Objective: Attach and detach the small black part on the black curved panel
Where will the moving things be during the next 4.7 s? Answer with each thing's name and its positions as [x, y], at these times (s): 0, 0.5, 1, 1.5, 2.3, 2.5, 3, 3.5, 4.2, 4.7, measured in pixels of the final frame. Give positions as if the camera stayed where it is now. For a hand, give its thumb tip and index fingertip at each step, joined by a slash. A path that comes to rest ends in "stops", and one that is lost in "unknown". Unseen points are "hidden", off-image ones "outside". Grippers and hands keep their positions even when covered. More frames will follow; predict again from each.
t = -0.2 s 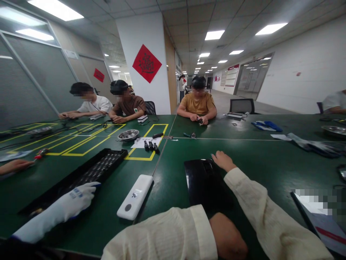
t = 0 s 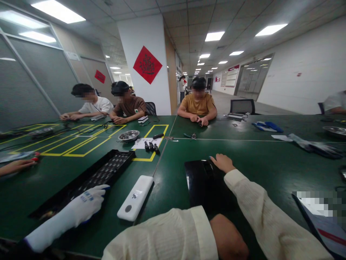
black curved panel: [207, 185] [207, 185] [206, 186] [208, 187] [208, 186] [207, 184] [200, 166] [198, 168] stops
right hand: [211, 157]/[217, 160] [217, 154]/[219, 160] [197, 158]/[201, 159] [195, 172]/[197, 173] [201, 165]/[204, 165] [206, 162]/[207, 165] [213, 160]/[209, 158] [209, 164]/[205, 161] stops

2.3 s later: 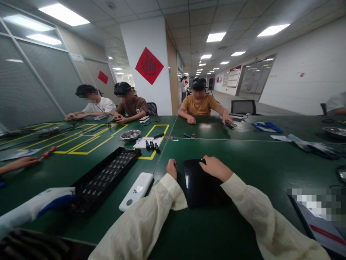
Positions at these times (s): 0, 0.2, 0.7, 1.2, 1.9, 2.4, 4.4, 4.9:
black curved panel: [205, 184] [205, 182] [198, 165] [197, 167] [196, 166] [195, 167] [172, 168] [171, 168]
small black part: [203, 162] [208, 166] [211, 165] [209, 168] [208, 168] [207, 168] [195, 165] [195, 164]
left hand: [172, 161]/[175, 165] [171, 161]/[174, 164] [185, 166]/[186, 170] [189, 168]/[191, 171] stops
right hand: [199, 163]/[202, 163] [203, 160]/[205, 163] [210, 159]/[207, 157] [206, 162]/[203, 160] [206, 161]/[204, 160] [206, 161]/[204, 160] [203, 157]/[200, 157] [202, 157]/[198, 157]

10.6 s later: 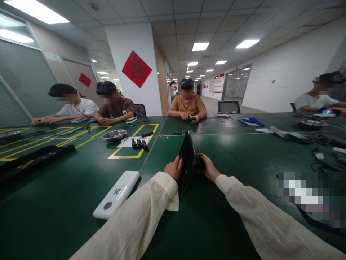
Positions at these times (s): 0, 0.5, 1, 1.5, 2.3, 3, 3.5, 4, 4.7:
left hand: [182, 161]/[182, 160] [182, 161]/[183, 165] [182, 161]/[182, 171] [181, 161]/[180, 160] [181, 161]/[181, 169] [181, 162]/[179, 161] [181, 162]/[181, 166] stops

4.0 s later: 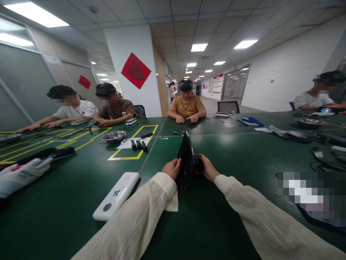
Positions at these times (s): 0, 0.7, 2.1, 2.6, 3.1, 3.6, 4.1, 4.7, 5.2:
black curved panel: [186, 162] [186, 162] [180, 173] [182, 178] [183, 179] [185, 183] [187, 180] stops
small black part: [198, 164] [198, 164] [198, 159] [197, 160] [195, 160] [187, 165] [188, 161] [187, 157] [188, 157]
right hand: [198, 157]/[194, 157] [198, 157]/[194, 157] [191, 163]/[196, 148] [192, 163]/[194, 149] [190, 165]/[192, 150] [183, 171]/[183, 154] [185, 169]/[185, 153] [174, 204]/[168, 177] [175, 202]/[170, 183]

